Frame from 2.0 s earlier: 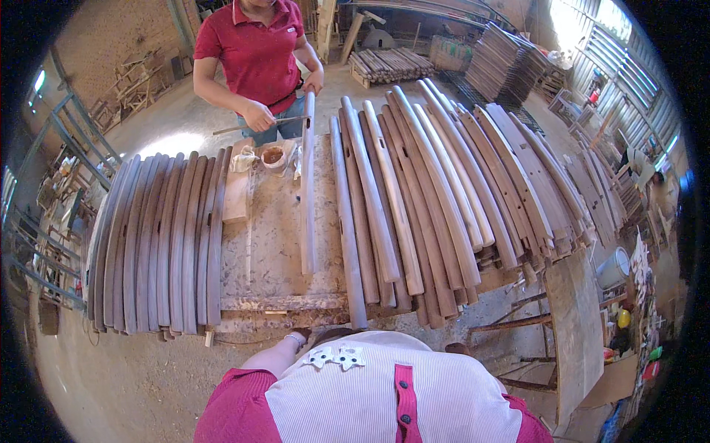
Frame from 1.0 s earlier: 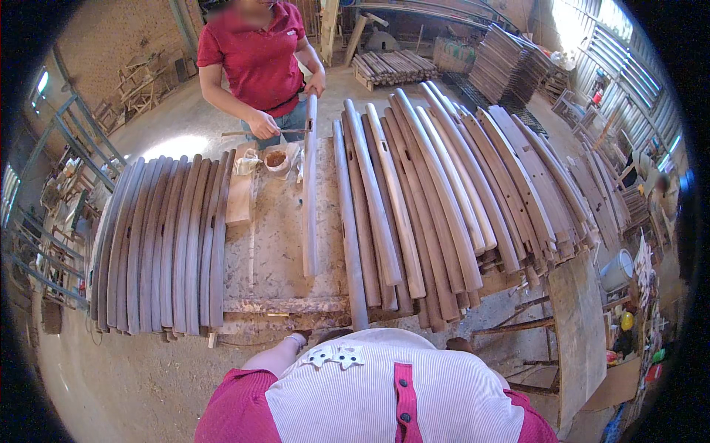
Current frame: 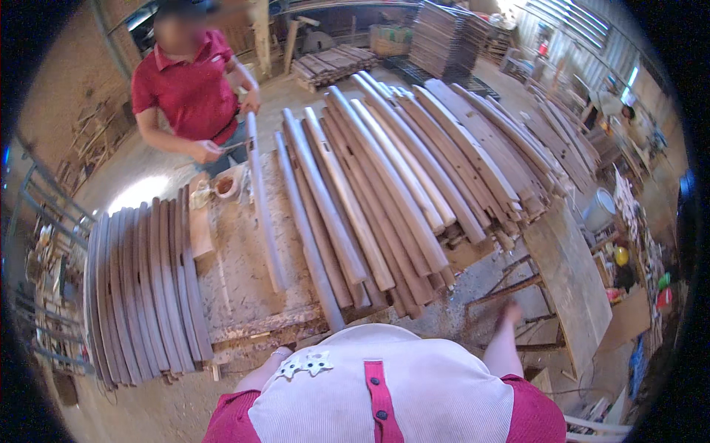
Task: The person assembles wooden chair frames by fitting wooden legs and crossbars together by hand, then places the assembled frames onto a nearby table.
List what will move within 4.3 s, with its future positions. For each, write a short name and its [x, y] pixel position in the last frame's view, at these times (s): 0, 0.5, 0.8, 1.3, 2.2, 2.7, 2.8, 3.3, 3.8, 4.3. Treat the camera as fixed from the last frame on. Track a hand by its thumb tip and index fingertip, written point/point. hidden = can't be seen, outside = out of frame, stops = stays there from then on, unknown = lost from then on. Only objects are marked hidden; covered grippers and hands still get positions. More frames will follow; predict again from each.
flat notched wooden crossbar: [474, 144] [475, 143] [489, 141] [462, 161] [453, 213] [416, 137] [394, 138] [368, 168] [321, 155] [303, 156]
curved wooden chair leg: [262, 203] [262, 203] [262, 203] [262, 203] [266, 221] [267, 256] [265, 267] [268, 300] [271, 304] [264, 294]
right hand: [505, 304]/[506, 305] [502, 203]/[519, 191] [525, 196]/[526, 201] [430, 316]/[420, 309] [413, 217]/[438, 180] [388, 128]/[394, 114] [364, 133]/[372, 122] [330, 166]/[343, 158] [271, 168]/[293, 153] [247, 185]/[285, 159]

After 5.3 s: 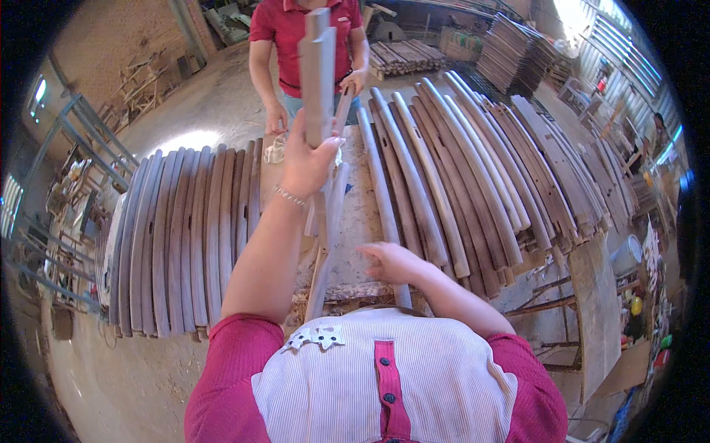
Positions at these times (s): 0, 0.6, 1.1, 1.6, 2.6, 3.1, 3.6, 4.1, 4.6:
flat notched wooden crossbar: [317, 127] [298, 137] stops
left hand: [334, 140]/[323, 111] [314, 141]/[306, 121] stops
right hand: [369, 273]/[359, 250] [390, 291]/[387, 277] [391, 288]/[389, 277] stops

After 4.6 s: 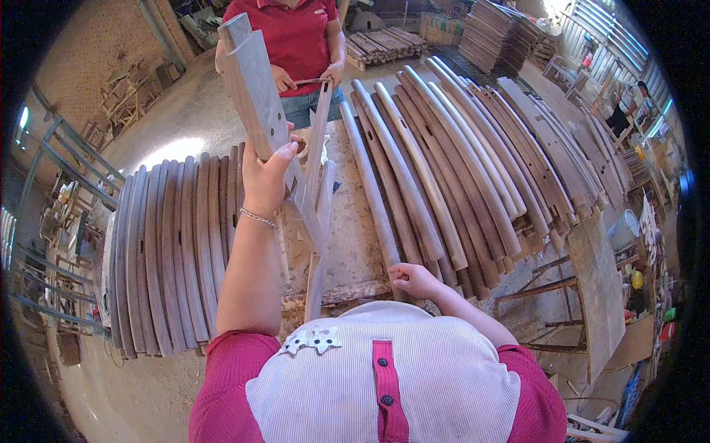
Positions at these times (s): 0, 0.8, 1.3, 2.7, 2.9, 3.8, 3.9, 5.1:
flat notched wooden crossbar: [275, 142] [277, 142] hidden [276, 148] [274, 145] [298, 144] [304, 144] [416, 176]
curved wooden chair leg: [318, 256] [320, 255] hidden [313, 256] [309, 259] [317, 240] [313, 244] [312, 254]
curved wooden chair leg: [315, 150] [315, 150] [315, 150] [315, 150] [315, 150] [350, 147] [364, 131] [627, 287]
right hand: [394, 283]/[391, 272] [395, 283]/[392, 272] [395, 282]/[391, 272] [397, 283]/[394, 273] [398, 283]/[394, 275] [341, 153]/[342, 147] [355, 141]/[358, 130] [620, 277]/[627, 192]

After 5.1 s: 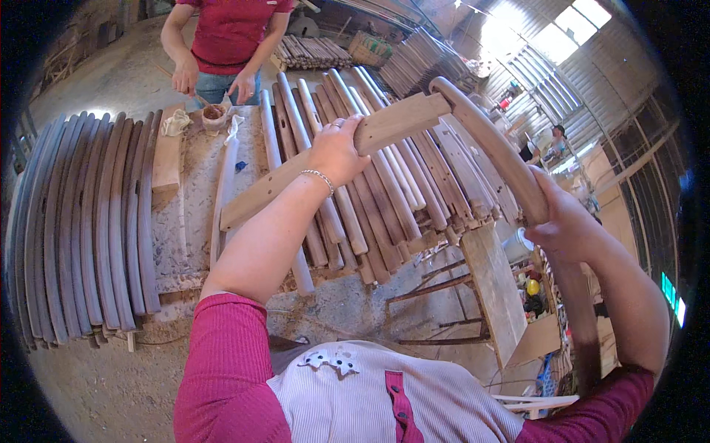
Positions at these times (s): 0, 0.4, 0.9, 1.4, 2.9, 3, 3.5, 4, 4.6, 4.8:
flat notched wooden crossbar: [333, 153] [333, 153] [325, 142] [321, 145] [302, 198] [306, 195] [378, 233] [487, 292] [466, 360] [465, 362]
curved wooden chair leg: [219, 221] [213, 218] [203, 213] [203, 212] [181, 267] [170, 250] outside [300, 86] [373, 123] [382, 128]
curved wooden chair leg: [544, 216] [524, 231] [524, 202] [527, 195] [448, 278] [463, 278] [626, 303] [596, 347] [569, 400] [561, 408]
left hand: [366, 155]/[358, 118] [360, 158]/[355, 121] [353, 151]/[346, 114] [351, 150]/[344, 113] [191, 237]/[180, 251] [175, 229]/[168, 241] unknown
right hand: [530, 232]/[531, 170] [509, 240]/[518, 177] [515, 215]/[515, 149] [521, 209]/[512, 139] [439, 304]/[463, 248] [450, 311]/[476, 261] [647, 285]/[651, 279] [593, 337]/[608, 336] [558, 399]/[570, 401] [554, 403]/[565, 401]

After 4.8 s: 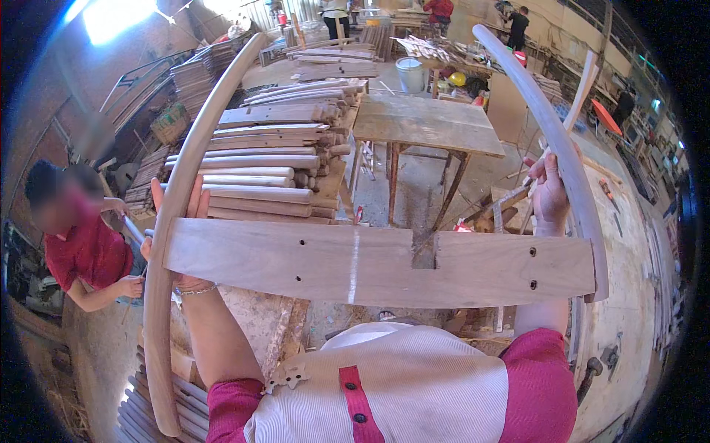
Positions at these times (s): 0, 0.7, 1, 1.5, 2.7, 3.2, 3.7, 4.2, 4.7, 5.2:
flat notched wooden crossbar: [377, 265] [433, 231] [445, 180] [459, 134] [436, 139] [436, 139] [436, 139] [436, 139] hidden hidden
curved wooden chair leg: [166, 233] [225, 207] [284, 139] [355, 108] [380, 130] stops
curved wooden chair leg: [564, 150] [570, 158] [553, 148] [518, 123] [483, 119] stops
left hand: [144, 238]/[160, 178] [222, 192]/[245, 147] [273, 129]/[299, 109] [366, 97]/[367, 97] [398, 143]/[392, 135] [401, 183]/[397, 181] [352, 248]/[407, 213] outside/[319, 366] [293, 214]/[288, 202] [296, 318]/[292, 319]
right hand: [553, 154]/[562, 138] [562, 159]/[558, 155] [543, 148]/[539, 146] [514, 126]/[515, 125] [476, 135]/[478, 132] [421, 212]/[410, 215] [376, 258]/[367, 252] [355, 283]/[340, 277] [304, 124]/[300, 115] [298, 107]/[295, 103]

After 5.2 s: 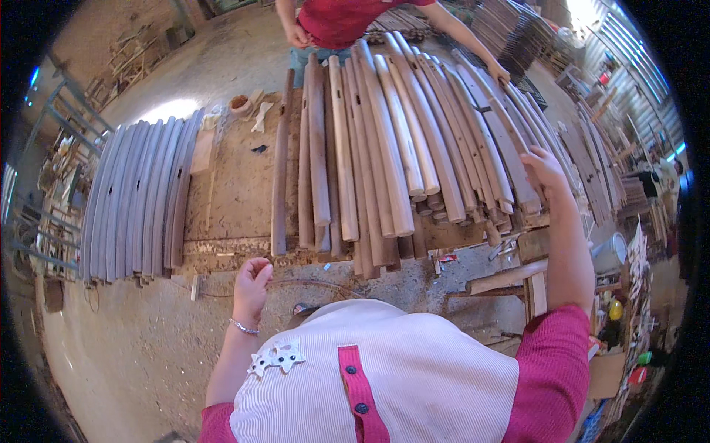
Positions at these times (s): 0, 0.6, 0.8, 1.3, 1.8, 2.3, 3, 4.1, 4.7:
flat notched wooden crossbar: [499, 135] [501, 187] [417, 159] [344, 109] [338, 115] [296, 101] [268, 93] [215, 87] [210, 88]
curved wooden chair leg: [281, 161] [281, 161] [281, 161] [259, 182] [225, 244] [221, 250] [209, 245] [221, 205] [223, 204]
left hand: [268, 268]/[267, 263] [255, 226]/[255, 222] [272, 231]/[271, 225] [273, 240]/[272, 233] [234, 329]/[236, 314] [232, 329]/[235, 318] [193, 96]/[193, 75] [201, 72]/[201, 62] [200, 69]/[201, 60]
right hand: [522, 160]/[526, 151] [502, 193]/[499, 138] [402, 126]/[386, 96] [333, 57]/[341, 36] [309, 106]/[321, 88] [250, 125]/[259, 91] [225, 123]/[242, 109] [334, 292]/[341, 292] [379, 302]/[379, 306]

